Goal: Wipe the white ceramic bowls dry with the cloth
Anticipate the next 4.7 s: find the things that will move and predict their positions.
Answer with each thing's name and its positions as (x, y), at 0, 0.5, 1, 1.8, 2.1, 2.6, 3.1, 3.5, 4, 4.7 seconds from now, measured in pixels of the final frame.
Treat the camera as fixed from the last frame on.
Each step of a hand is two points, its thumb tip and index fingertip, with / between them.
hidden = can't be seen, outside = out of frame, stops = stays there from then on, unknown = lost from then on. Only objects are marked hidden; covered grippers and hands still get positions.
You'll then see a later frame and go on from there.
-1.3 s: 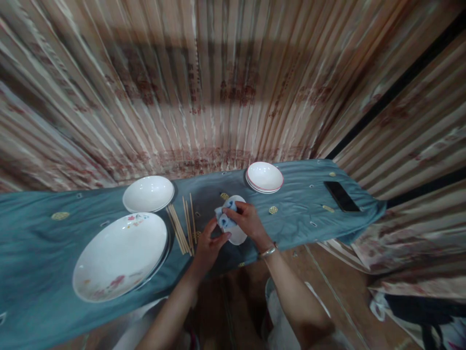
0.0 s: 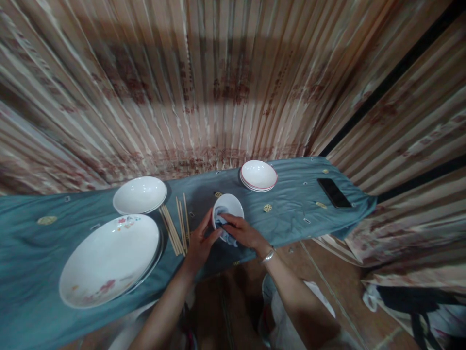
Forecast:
light blue cloth: (225, 227) (227, 219) (229, 231) (225, 204) (236, 201) (232, 231) (225, 227) (221, 223) (230, 235) (228, 210)
left hand: (221, 229)/(212, 209) (221, 230)/(213, 209) (222, 229)/(214, 209) (222, 232)/(214, 210) (222, 232)/(214, 210) (222, 229)/(213, 209) (221, 228)/(212, 209) (210, 221)/(212, 211) (214, 221)/(213, 209) (220, 226)/(214, 210)
right hand: (222, 225)/(212, 219) (231, 224)/(224, 218) (232, 233)/(224, 234) (227, 203)/(223, 199) (236, 205)/(230, 202) (235, 228)/(233, 230) (221, 226)/(213, 223) (221, 222)/(213, 209) (225, 231)/(223, 240) (228, 222)/(220, 211)

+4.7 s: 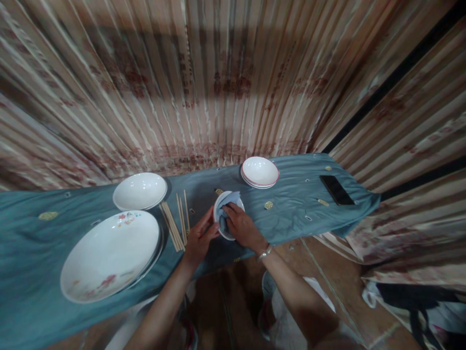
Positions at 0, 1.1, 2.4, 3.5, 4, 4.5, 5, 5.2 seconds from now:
small white floral bowl: (229, 215) (230, 217) (231, 213) (228, 212) (224, 209) (222, 211) (214, 206) (213, 213)
light blue cloth: (229, 207) (227, 208) (230, 239) (231, 230) (238, 221) (251, 203) (212, 196) (222, 191)
left hand: (220, 223)/(215, 207) (222, 225)/(216, 208) (221, 223)/(215, 207) (218, 220)/(208, 206) (221, 224)/(224, 218) (215, 214)/(217, 216) (207, 215)/(211, 215) (205, 215)/(208, 216)
right hand: (228, 218)/(220, 208) (225, 210)/(221, 202) (226, 237)/(223, 236) (234, 238)/(228, 236) (243, 226)/(232, 219) (252, 205)/(247, 202) (214, 220)/(209, 202) (224, 203)/(220, 188)

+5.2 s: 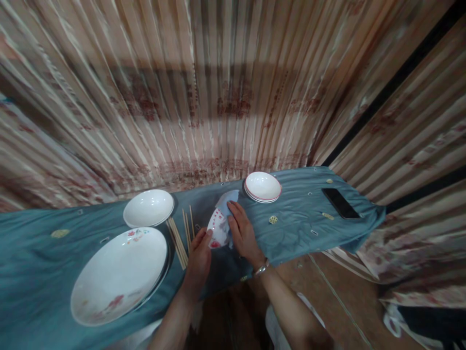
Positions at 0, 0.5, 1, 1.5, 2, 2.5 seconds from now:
light blue cloth: (229, 206) (214, 214) (228, 217) (219, 215) (233, 223) (244, 229)
left hand: (213, 231)/(215, 232) (212, 238)/(213, 239) (219, 234)/(221, 235) (212, 244)/(211, 237) (205, 236)/(207, 233) (215, 230)/(220, 226)
right hand: (231, 218)/(227, 204) (218, 241)/(208, 224) (229, 229)/(229, 208) (223, 228)/(219, 210) unknown

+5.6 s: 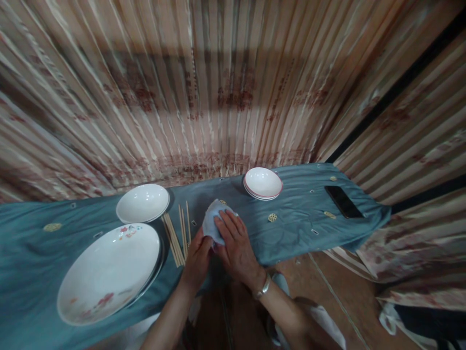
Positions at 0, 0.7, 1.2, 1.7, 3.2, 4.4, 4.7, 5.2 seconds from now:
small white floral bowl: (218, 224) (216, 225) (216, 225) (216, 225) (222, 225) (227, 229) (229, 225) (216, 233)
light blue cloth: (216, 222) (232, 228) (223, 233) (229, 225) (221, 220) (244, 225) (243, 219) (228, 225)
right hand: (218, 243)/(213, 219) (239, 215)/(228, 213) (230, 235)/(227, 219) (230, 232)/(230, 213) (223, 246)/(218, 221) (240, 208)/(231, 214) (245, 204)/(238, 199) (229, 216)/(223, 203)

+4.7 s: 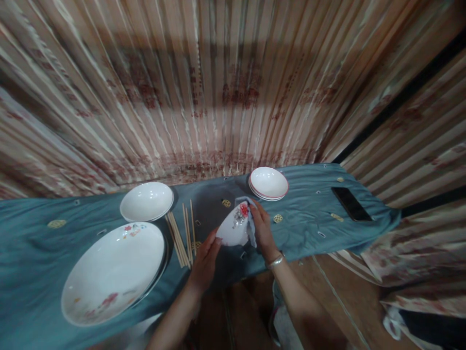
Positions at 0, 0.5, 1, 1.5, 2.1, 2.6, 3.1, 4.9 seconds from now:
small white floral bowl: (234, 226) (222, 234) (219, 228) (219, 228) (211, 224) (208, 222) (219, 218) (218, 224)
light blue cloth: (250, 220) (234, 226) (237, 233) (238, 230) (226, 237) (211, 228) (218, 220) (241, 227)
left hand: (221, 237)/(226, 231) (214, 232)/(217, 225) unknown
right hand: (251, 204)/(244, 199) (236, 217)/(229, 203) (240, 213)/(231, 204) (241, 212)/(231, 205) (227, 236)/(235, 215) (220, 251)/(208, 232) (217, 242)/(211, 219) (242, 212)/(232, 207)

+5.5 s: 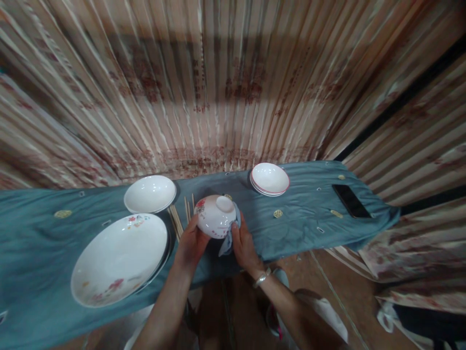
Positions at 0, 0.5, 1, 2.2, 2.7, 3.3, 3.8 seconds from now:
small white floral bowl: (216, 217) (212, 214) (225, 216) (221, 216) (221, 216) (230, 213) (231, 224)
light blue cloth: (231, 233) (230, 234) (240, 217) (236, 218) (238, 217) (224, 211) (236, 201)
left hand: (200, 210)/(206, 204) (197, 209)/(202, 204) (214, 213)/(217, 210) (208, 216)/(210, 212) (209, 216)/(212, 213) (227, 229)/(229, 224) (229, 228)/(233, 226)
right hand: (234, 224)/(235, 209) (232, 235)/(225, 228) (243, 220)/(239, 206) (237, 232)/(233, 213) (241, 229)/(235, 215) (222, 238)/(220, 211) (236, 206)/(228, 195)

